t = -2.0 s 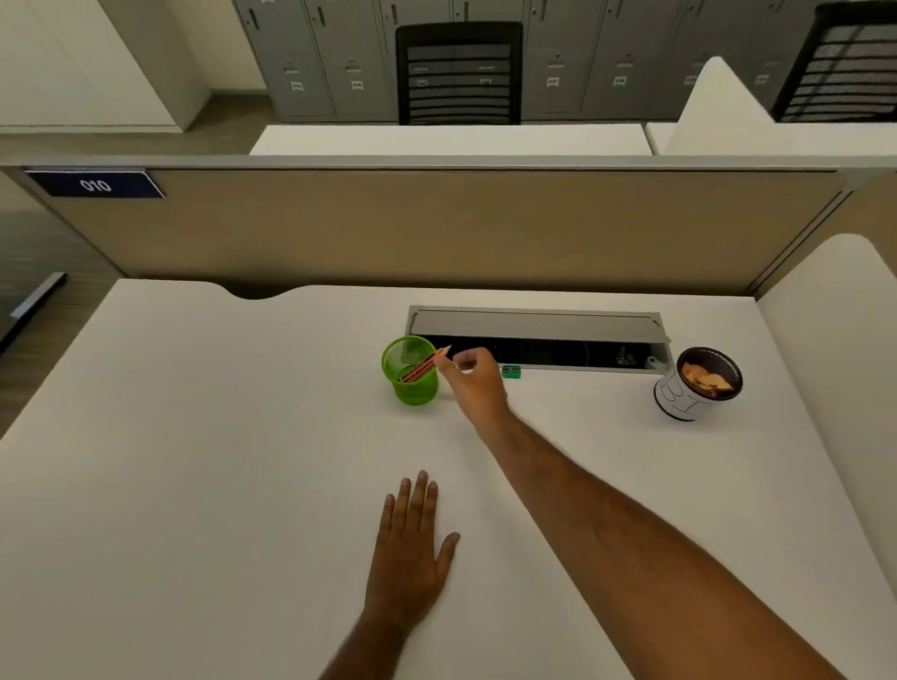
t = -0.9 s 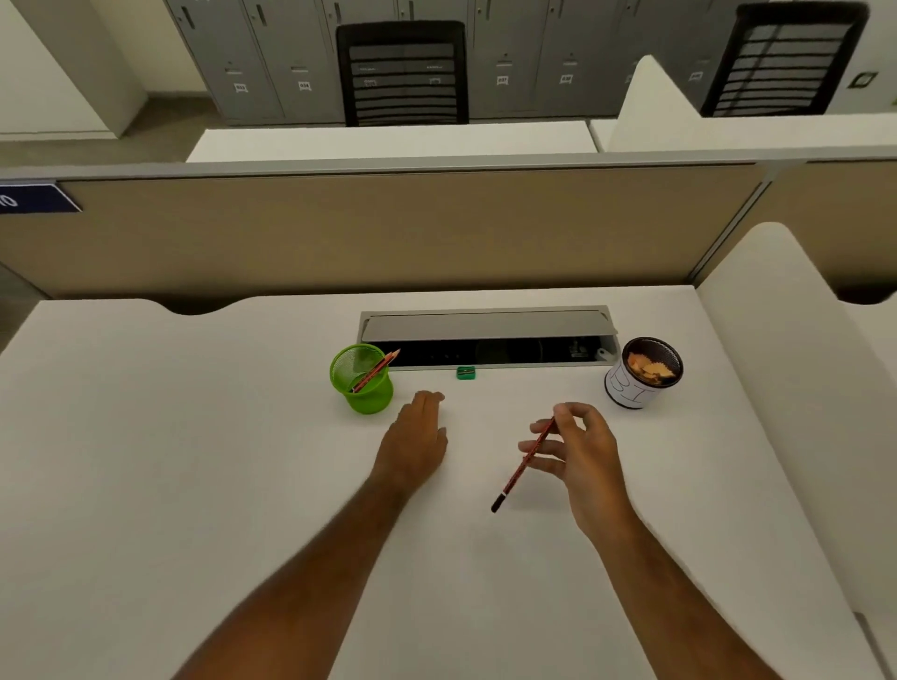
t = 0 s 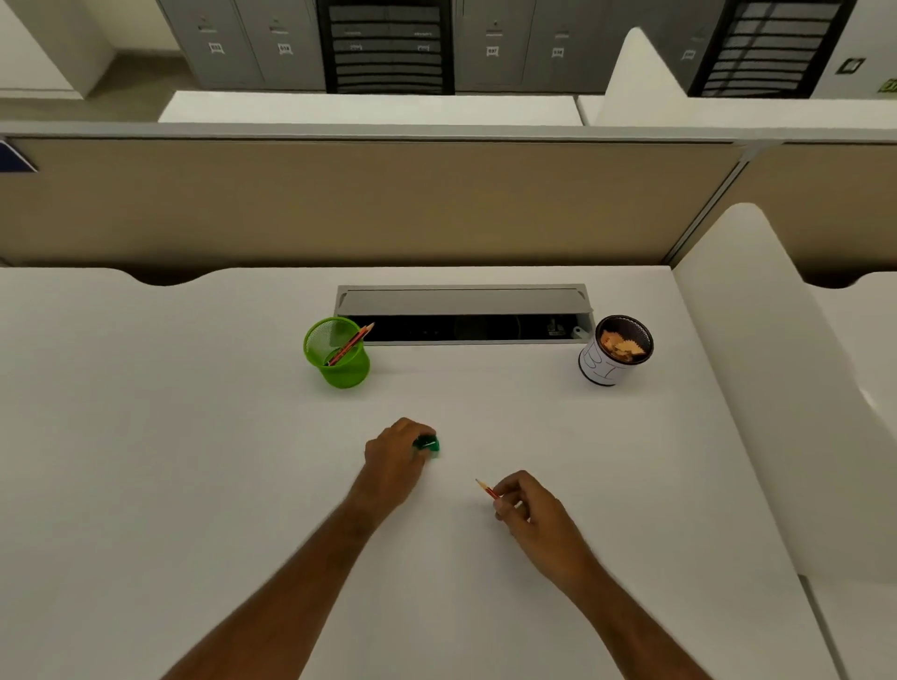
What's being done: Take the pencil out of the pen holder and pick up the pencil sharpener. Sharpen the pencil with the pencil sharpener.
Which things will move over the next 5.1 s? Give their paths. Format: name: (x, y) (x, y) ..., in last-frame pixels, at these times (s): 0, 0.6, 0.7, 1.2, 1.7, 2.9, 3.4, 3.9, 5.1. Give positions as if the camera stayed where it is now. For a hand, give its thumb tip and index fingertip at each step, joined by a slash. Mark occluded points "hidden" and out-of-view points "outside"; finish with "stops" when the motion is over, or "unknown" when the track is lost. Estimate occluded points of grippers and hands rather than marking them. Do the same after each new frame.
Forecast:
red and black pencil: (505, 502) (487, 513) (485, 512) (480, 526) (475, 521) (475, 513) (474, 510) (473, 510) (459, 523)
green pencil sharpener: (428, 444) (444, 502) (440, 498) (430, 506) (424, 491) (414, 485) (414, 484) (412, 483) (413, 499)
left hand: (423, 447)/(432, 435) (440, 506)/(446, 472) (439, 504)/(432, 467) (426, 508)/(423, 480) (418, 491)/(416, 461) (409, 486)/(407, 452) (408, 486)/(408, 453) (406, 486)/(405, 454) (414, 497)/(415, 457)
right hand: (501, 503)/(497, 499) (487, 520)/(485, 511) (489, 522)/(486, 508) (471, 532)/(466, 520) (493, 509)/(472, 540) (485, 526)/(478, 520) (475, 533)/(473, 520) (483, 530)/(476, 511) (467, 515)/(446, 554)

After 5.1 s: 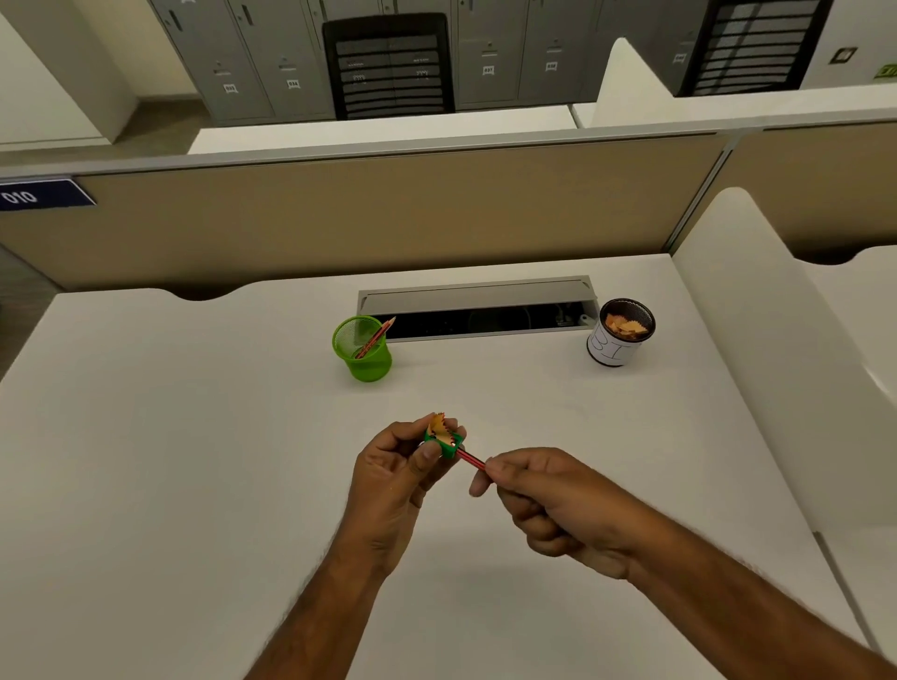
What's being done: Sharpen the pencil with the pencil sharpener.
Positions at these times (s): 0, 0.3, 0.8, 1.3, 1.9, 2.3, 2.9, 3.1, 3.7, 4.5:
red and black pencil: (484, 467) (478, 466) (482, 487) (485, 469) (509, 492) (509, 481) (523, 477) (529, 466) (512, 462) (502, 450)
green pencil sharpener: (444, 442) (436, 432) (437, 443) (449, 442) (433, 423) (442, 438) (444, 439) (434, 428) (446, 433) (437, 420)
left hand: (445, 439)/(443, 416) (440, 440)/(442, 408) (442, 456)/(446, 423) (453, 447)/(453, 416) (425, 423)/(431, 398) (433, 442)/(440, 412) (445, 446)/(453, 419) (428, 438)/(433, 410) (438, 440)/(441, 414) (428, 429)/(429, 403)
right hand: (490, 460)/(474, 492) (483, 461)/(478, 488) (477, 477)/(466, 509) (491, 468)/(498, 497) (504, 474)/(496, 512) (504, 488)/(513, 507) (522, 480)/(526, 501) (539, 465)/(522, 481) (519, 469)/(505, 464) (506, 455)/(502, 450)

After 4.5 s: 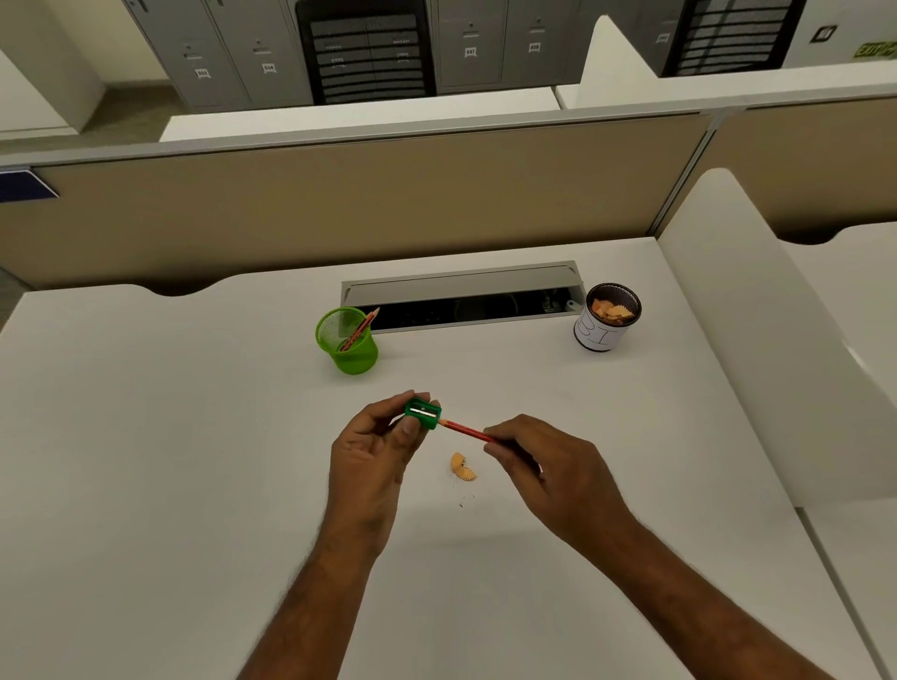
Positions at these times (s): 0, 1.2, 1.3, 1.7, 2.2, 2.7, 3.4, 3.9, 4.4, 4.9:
red and black pencil: (489, 440) (501, 444) (499, 443) (483, 446) (484, 447) (488, 444) (490, 441) (492, 446) (487, 438) (492, 460)
green pencil sharpener: (422, 412) (434, 416) (432, 414) (440, 422) (444, 421) (441, 416) (437, 415) (443, 420) (442, 418) (448, 427)
left hand: (413, 422)/(414, 395) (426, 425)/(426, 398) (424, 424)/(423, 396) (431, 428)/(429, 400) (433, 426)/(433, 397) (432, 422)/(430, 392) (429, 421)/(424, 391) (433, 426)/(432, 396) (432, 424)/(429, 394) (448, 421)/(448, 396)
right hand: (492, 445)/(489, 440) (506, 451)/(502, 443) (503, 451)/(499, 443) (490, 439)/(479, 460) (500, 433)/(482, 462) (504, 430)/(486, 456) (493, 444)/(489, 449) (493, 458)/(493, 462) (492, 453)/(485, 445) (493, 450)/(489, 481)

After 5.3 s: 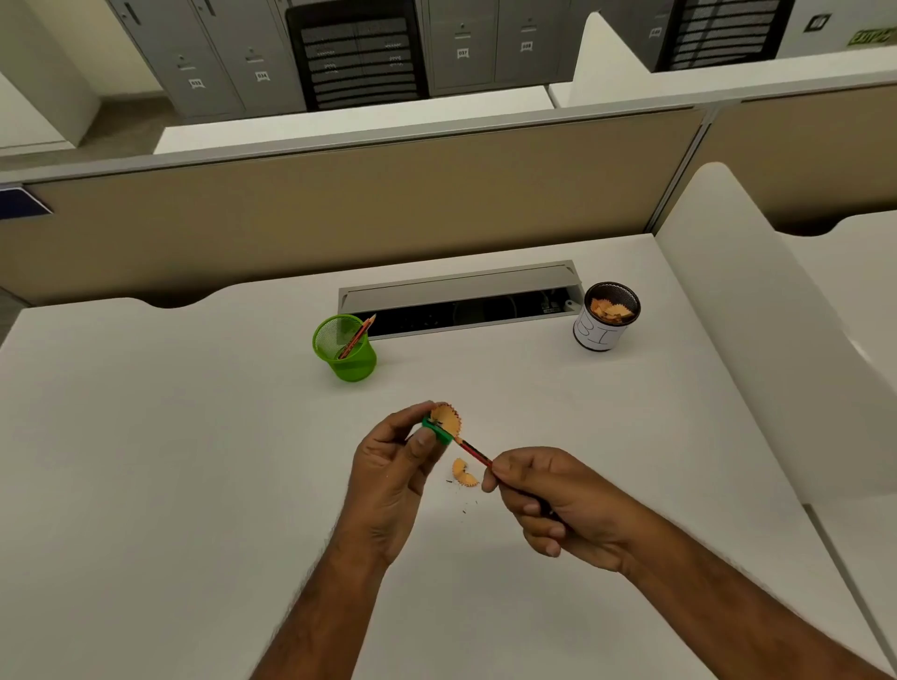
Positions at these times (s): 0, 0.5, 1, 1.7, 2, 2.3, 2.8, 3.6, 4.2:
red and black pencil: (495, 467) (510, 475) (507, 458) (495, 451) (483, 454) (490, 445) (491, 444) (488, 458) (483, 455)
left hand: (438, 429)/(436, 399) (432, 438)/(448, 415) (430, 444)/(429, 407) (430, 436)/(428, 411) (433, 435)/(433, 412) (426, 426)/(425, 401) (426, 419)/(426, 394) (427, 432)/(428, 409) (425, 433)/(424, 408)
right hand: (495, 462)/(484, 490) (504, 474)/(495, 494) (514, 454)/(499, 471) (495, 455)/(490, 442) (494, 444)/(485, 476) (494, 456)/(489, 448) (496, 455)/(487, 446) (500, 449)/(488, 482) (489, 451)/(475, 471)

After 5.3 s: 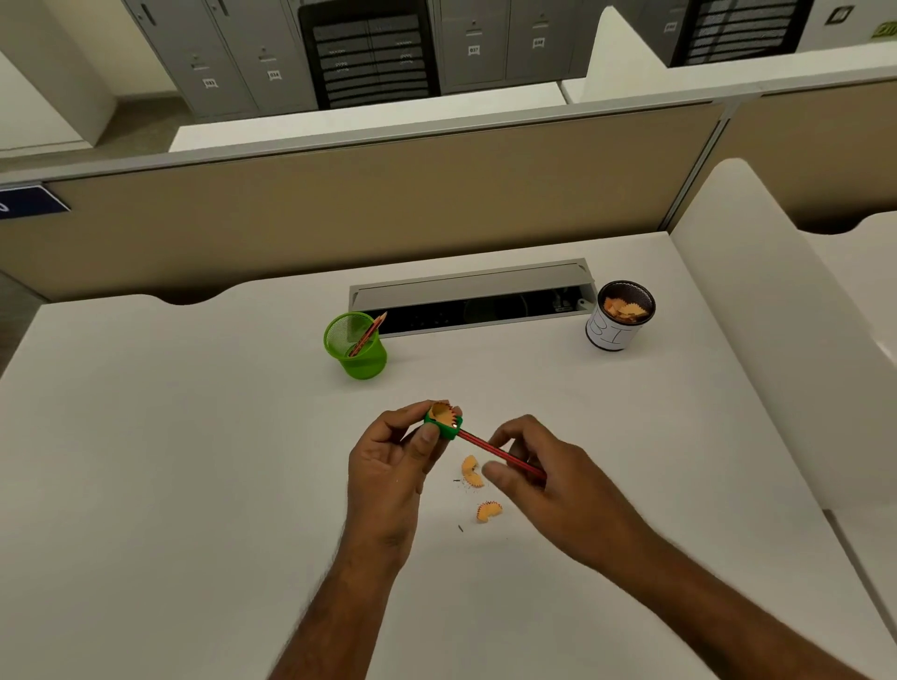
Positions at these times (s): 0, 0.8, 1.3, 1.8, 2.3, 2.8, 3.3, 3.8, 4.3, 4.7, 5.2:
red and black pencil: (498, 453) (488, 455) (486, 456) (487, 454) (495, 482) (512, 489) (499, 464) (489, 455) (491, 452) (501, 449) (508, 470)
green pencil sharpener: (444, 422) (443, 425) (446, 430) (449, 429) (420, 411) (440, 421) (444, 423) (452, 429) (454, 424) (451, 423) (417, 408)
left hand: (432, 426)/(432, 401) (430, 425)/(435, 401) (432, 428)/(436, 404) (436, 430)/(437, 404) (412, 410)/(416, 386) (431, 423)/(443, 398) (430, 427)/(429, 403) (442, 432)/(441, 409) (445, 427)/(442, 405) (442, 430)/(439, 405) (406, 411)/(407, 387)
right hand: (498, 454)/(496, 459) (502, 446)/(492, 479) (499, 450)/(488, 480) (497, 449)/(485, 478) (489, 459)/(479, 502) (504, 470)/(492, 504) (494, 468)/(494, 482) (496, 452)/(495, 480) (504, 447)/(495, 479) (500, 449)/(492, 459) (512, 455)/(492, 494)

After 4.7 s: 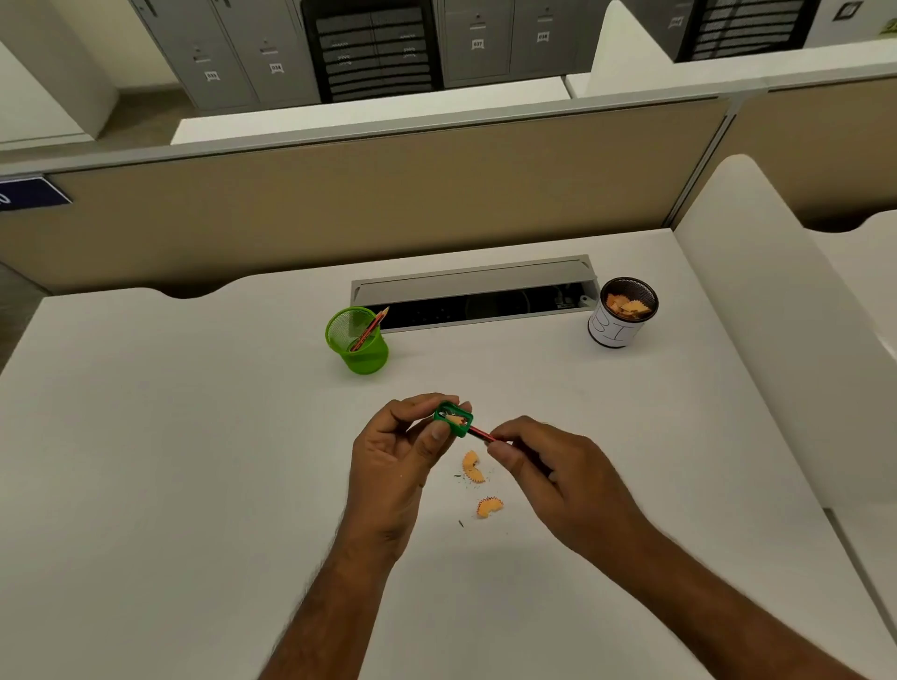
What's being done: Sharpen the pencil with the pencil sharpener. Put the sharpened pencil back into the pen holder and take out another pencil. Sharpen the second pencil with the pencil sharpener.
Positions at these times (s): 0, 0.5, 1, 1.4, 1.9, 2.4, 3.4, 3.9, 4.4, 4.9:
red and black pencil: (502, 444) (509, 466) (521, 460) (453, 361) (365, 309) (363, 331) stops
green pencil sharpener: (453, 418) (419, 403) (424, 429) (427, 447) (420, 443) (423, 445) (445, 444) (458, 448) (456, 442) (449, 437)
red and black pencil: (370, 329) (370, 329) (370, 329) (370, 329) (370, 329) (364, 328) (512, 443) (514, 462) (506, 457) (505, 450)
left hand: (443, 425)/(441, 400) (407, 406)/(409, 382) (459, 468)/(473, 452) (424, 458)/(419, 441) (418, 456)/(411, 445) (423, 456)/(417, 445) (437, 455)/(432, 433) (448, 460)/(442, 435) (444, 452)/(436, 425) (441, 443)/(441, 419)
right hand: (501, 445)/(494, 455) (513, 451)/(493, 489) (521, 451)/(501, 463) (456, 355)/(450, 349) (364, 304)/(367, 305) (373, 315)/(394, 310) (507, 447)/(484, 435) (505, 466)/(484, 452) (520, 470)/(518, 470) (539, 464)/(531, 450)

